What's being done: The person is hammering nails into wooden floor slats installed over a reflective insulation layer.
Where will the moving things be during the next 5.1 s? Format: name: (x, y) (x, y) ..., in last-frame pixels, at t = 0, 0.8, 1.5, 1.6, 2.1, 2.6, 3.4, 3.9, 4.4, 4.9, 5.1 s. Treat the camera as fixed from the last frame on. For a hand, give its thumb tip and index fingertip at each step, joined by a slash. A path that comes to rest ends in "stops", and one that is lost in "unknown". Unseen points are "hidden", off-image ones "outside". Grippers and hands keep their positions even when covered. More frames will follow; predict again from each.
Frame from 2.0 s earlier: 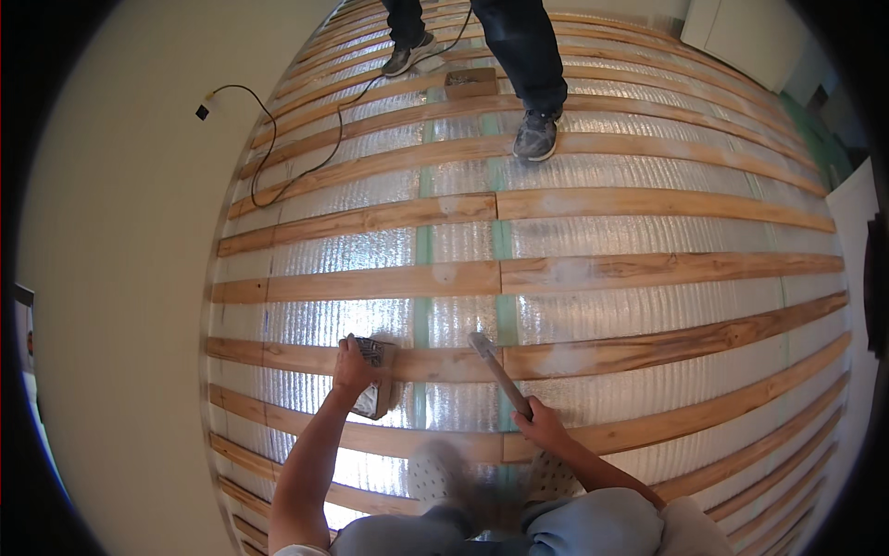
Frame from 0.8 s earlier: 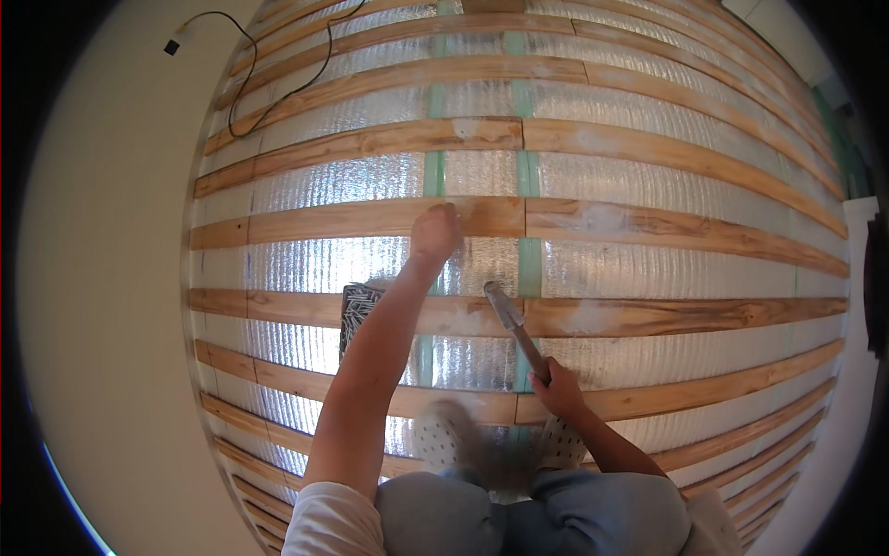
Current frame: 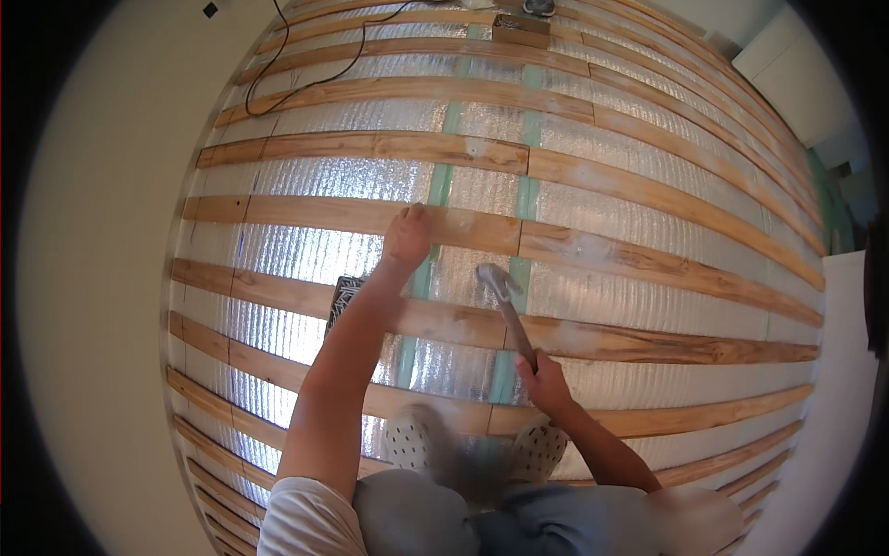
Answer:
claw hammer with wooden handle: (514, 324) (501, 260) (525, 332) (520, 334) (517, 333) (520, 337) (524, 297) (545, 240) (501, 248) (541, 236) (643, 309)
small open box of nails: (344, 299) (344, 299) (357, 329) (359, 331) (347, 308) stops
left hand: (424, 230)/(428, 217) (422, 240)/(434, 219) (360, 299)/(363, 294) (359, 304)/(365, 299) (366, 280)/(362, 277) (452, 233)/(449, 225) (464, 230)/(458, 228) (456, 232)/(451, 221) (426, 237)/(424, 213) (431, 240)/(434, 215) (434, 234)/(440, 211)
right hand: (519, 361)/(526, 365) (510, 293)/(518, 304) (529, 361)/(533, 373) (526, 364)/(532, 371) (523, 367)/(530, 372) (524, 368)/(530, 378) (525, 332)/(527, 340) (548, 309)/(534, 313) (511, 293)/(516, 304) (545, 282)/(534, 301) (597, 318)/(565, 294)

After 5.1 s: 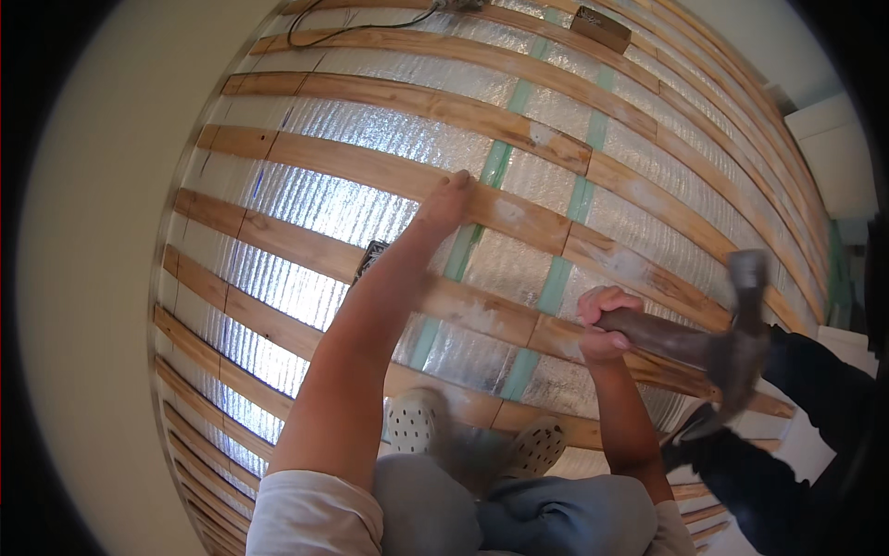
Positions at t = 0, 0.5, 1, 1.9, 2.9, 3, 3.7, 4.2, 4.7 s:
claw hammer with wooden handle: (678, 341) (577, 263) (548, 246) (568, 318) (579, 332) (569, 328) (568, 336) (569, 327) (584, 314)
small open box of nails: (371, 259) (371, 259) (371, 259) (371, 259) (371, 259) (371, 259) (388, 292) (385, 301) (385, 301)
left hand: (462, 210)/(473, 187) (462, 200)/(464, 186) (455, 206)/(461, 185) (461, 217)/(466, 181) (438, 214)/(455, 176) (435, 216)/(452, 176) (372, 260)/(373, 257) (353, 316)/(355, 313) (370, 327)/(365, 319)
right hand: (635, 340)/(605, 308) (561, 299)/(557, 290) (559, 278)/(554, 303) (563, 345)/(557, 361) (560, 373)/(558, 383) (552, 369)/(544, 381) (554, 377)/(558, 382) (555, 368)/(558, 376) (574, 343)/(578, 356)

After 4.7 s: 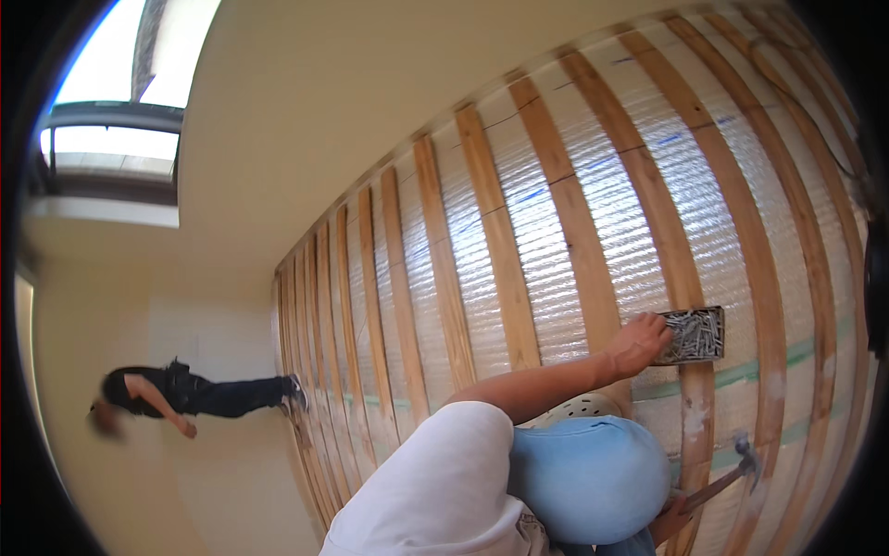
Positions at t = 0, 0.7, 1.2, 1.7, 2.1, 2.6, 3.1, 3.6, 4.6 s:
claw hammer with wooden handle: (711, 491) (707, 476) (696, 479) (691, 484) (740, 472) (807, 401) (805, 405) (767, 450) (787, 452)
small white anchor plug: hidden (668, 313) (820, 361) hidden hidden hidden hidden hidden hidden
left hand: (656, 344)/(659, 335) (680, 315)/(684, 309) (821, 356)/(819, 350) (817, 355)/(816, 352) (817, 357)/(818, 353) (803, 338)/(825, 325) (806, 338)/(824, 327) (803, 329)/(822, 317) (800, 326)/(824, 321)
right hand: (687, 497)/(676, 504) (676, 488)/(670, 493) (667, 489)/(664, 488) (666, 495)/(656, 495) (714, 485)/(705, 488) (788, 426)/(773, 432) (788, 427)/(772, 432) (747, 470)/(731, 473) (768, 468)/(749, 471)

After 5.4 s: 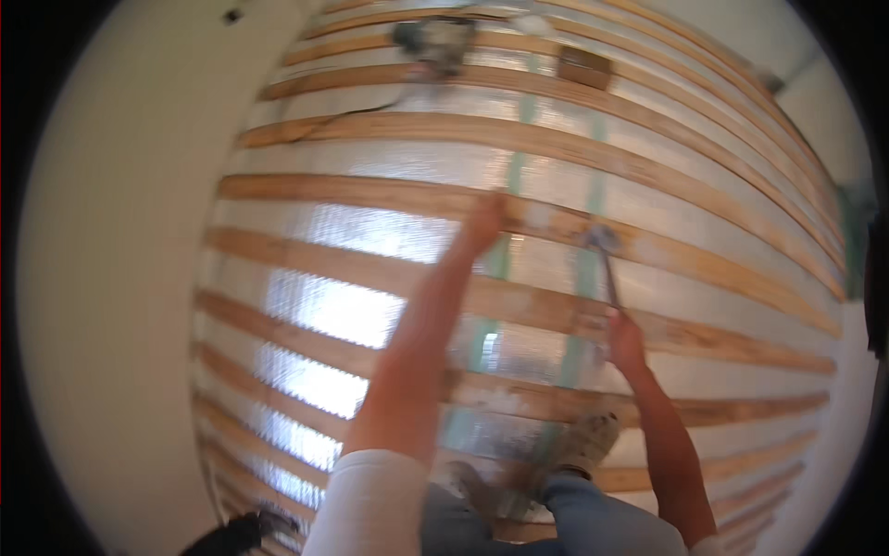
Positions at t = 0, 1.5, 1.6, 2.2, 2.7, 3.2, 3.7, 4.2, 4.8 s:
claw hammer with wooden handle: (611, 282) (611, 280) (613, 282) (612, 292) (611, 283) (622, 241) (596, 245) (604, 244) (686, 321)
left hand: (509, 220)/(510, 202) (445, 326)/(440, 322) (458, 309)/(454, 304) (536, 217)/(534, 212) (541, 222)/(538, 215) (541, 224)/(537, 212) (496, 233)/(501, 197) (497, 237)/(501, 205) (505, 213)/(501, 195)
right hand: (617, 315)/(615, 322) (615, 313)/(615, 324) (615, 313)/(616, 324) (612, 320)/(612, 336) (612, 312)/(601, 335) (619, 290)/(601, 307) (587, 286)/(580, 303) (597, 292)/(587, 309) (643, 326)/(621, 303)

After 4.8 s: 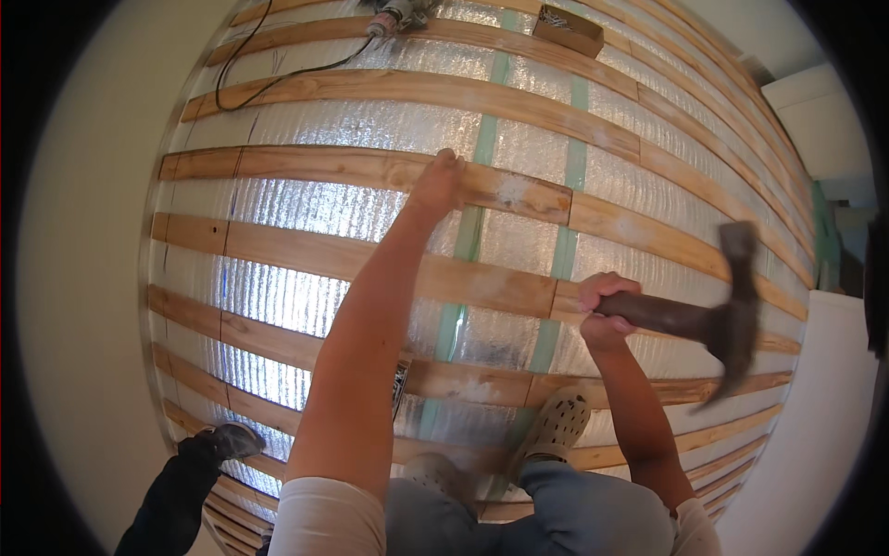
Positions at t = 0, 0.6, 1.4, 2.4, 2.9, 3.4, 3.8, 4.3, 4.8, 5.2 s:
claw hammer with wooden handle: (674, 318) (570, 231) (576, 288) (576, 285) (588, 316) (580, 295) (571, 293) (584, 281) (646, 236) (582, 137)
left hand: (465, 183)/(461, 163) (463, 178)/(456, 168) (478, 188)/(478, 169) (437, 195)/(442, 163) (436, 207)/(437, 155) stops
right hand: (629, 323)/(602, 293) (568, 276)/(561, 284) (583, 318)/(580, 340) (575, 314)/(567, 334) (586, 345)/(582, 354) (577, 322)/(573, 341) (571, 322)/(563, 338) (584, 314)/(575, 333) (630, 256)/(632, 256) (576, 145)/(564, 132)

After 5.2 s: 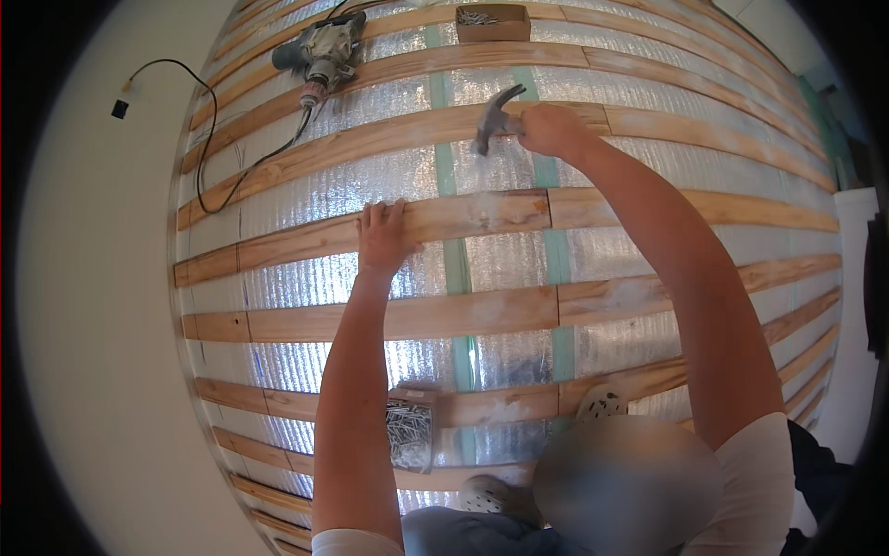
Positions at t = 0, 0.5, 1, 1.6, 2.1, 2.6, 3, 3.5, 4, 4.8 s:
claw hammer with wooden handle: (535, 128) (541, 146) (648, 290) (625, 273) (646, 300) (668, 272) (653, 260) (634, 298) (732, 535) hidden
small open box of nails: (410, 430) (410, 430) (410, 430) (410, 430) (414, 442) (408, 435) (411, 422) (406, 478) hidden hidden
left hand: (416, 246)/(403, 200) (423, 245)/(410, 199) (418, 247)/(404, 201) (409, 244)/(393, 201) (446, 416)/(400, 386) (445, 404)/(396, 382) (445, 406)/(400, 380) (445, 462)/(406, 407) outside unknown
right hand: (531, 139)/(516, 130) (527, 158)/(523, 152) (634, 294)/(646, 280) (617, 278)/(627, 265) (640, 324)/(643, 328) (676, 296)/(688, 298) (677, 281)/(681, 272) (645, 323)/(648, 322) (733, 549)/(735, 547) unknown

